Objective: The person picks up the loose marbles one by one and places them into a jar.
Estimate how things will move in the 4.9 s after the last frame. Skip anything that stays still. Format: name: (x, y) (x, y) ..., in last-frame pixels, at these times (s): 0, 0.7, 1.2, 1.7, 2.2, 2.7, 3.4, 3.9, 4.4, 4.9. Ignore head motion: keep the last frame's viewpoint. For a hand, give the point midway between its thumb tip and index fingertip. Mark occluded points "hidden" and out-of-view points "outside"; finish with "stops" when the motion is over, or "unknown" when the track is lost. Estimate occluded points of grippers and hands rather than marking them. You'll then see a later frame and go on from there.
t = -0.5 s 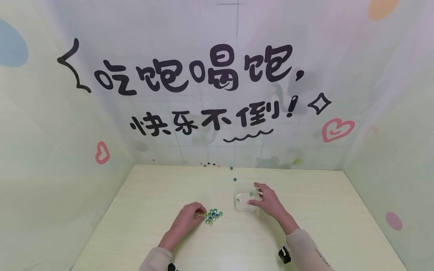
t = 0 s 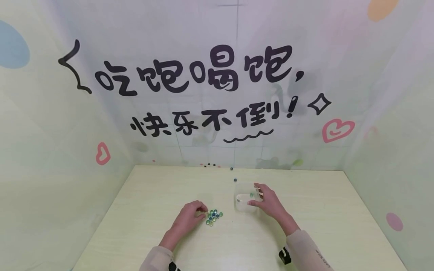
yellowish glass marble: (206, 213) (208, 211) (210, 209) (212, 208) (215, 205) (218, 202) (222, 200) (226, 199) (232, 198) (235, 197)
left hand: (201, 214) (202, 211) (205, 210) (207, 208) (209, 205) (212, 203) (216, 201) (220, 199) (225, 198) (230, 198)

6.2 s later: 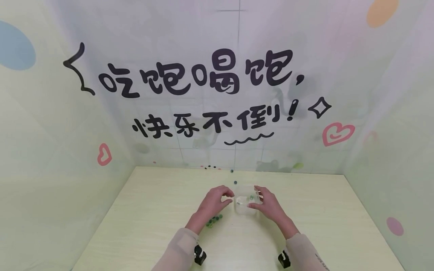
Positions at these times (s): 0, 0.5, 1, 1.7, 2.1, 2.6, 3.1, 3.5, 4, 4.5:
left hand: (227, 198) (221, 198) (214, 201) (207, 208) (203, 212) (201, 219) (202, 223) stops

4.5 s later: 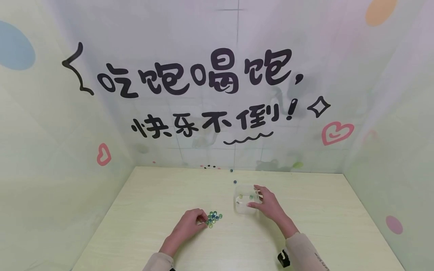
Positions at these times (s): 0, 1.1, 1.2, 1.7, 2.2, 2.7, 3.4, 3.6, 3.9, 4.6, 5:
green glass marble: (207, 222) (208, 217) (208, 216) (212, 212) (216, 208) (222, 205) (228, 201) (230, 201) (234, 199) (238, 199) (239, 200)
left hand: (202, 224) (203, 218) (203, 217) (207, 213) (212, 209) (217, 206) (224, 202) (226, 201) (228, 200) (233, 200) (233, 199)

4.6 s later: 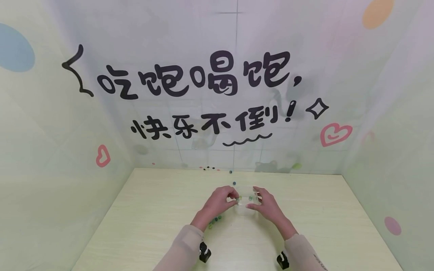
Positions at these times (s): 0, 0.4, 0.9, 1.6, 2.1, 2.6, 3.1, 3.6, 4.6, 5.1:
left hand: (232, 201) (232, 200) (227, 200) (219, 202) (213, 206) (207, 211) (203, 216) stops

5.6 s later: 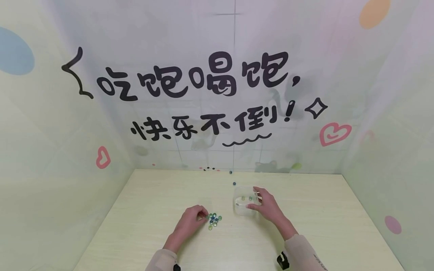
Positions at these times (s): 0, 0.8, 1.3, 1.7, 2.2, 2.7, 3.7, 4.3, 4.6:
dark green glass marble: (206, 218) (208, 214) (210, 212) (212, 211) (215, 208) (220, 206) (228, 201) (234, 199) (238, 198)
left hand: (202, 217) (202, 214) (204, 212) (207, 210) (210, 208) (215, 206) (223, 201) (229, 200) (232, 199)

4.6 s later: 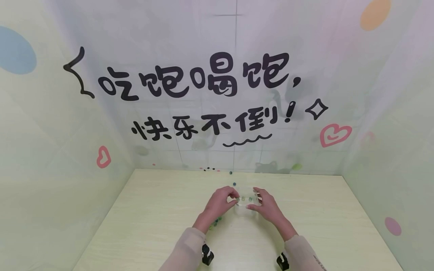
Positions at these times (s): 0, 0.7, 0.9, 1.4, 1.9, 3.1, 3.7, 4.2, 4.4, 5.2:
dark green glass marble: (238, 199) (247, 214) stops
left hand: (232, 200) (228, 201) (225, 202) (219, 205) (214, 209) (205, 221) (205, 227) stops

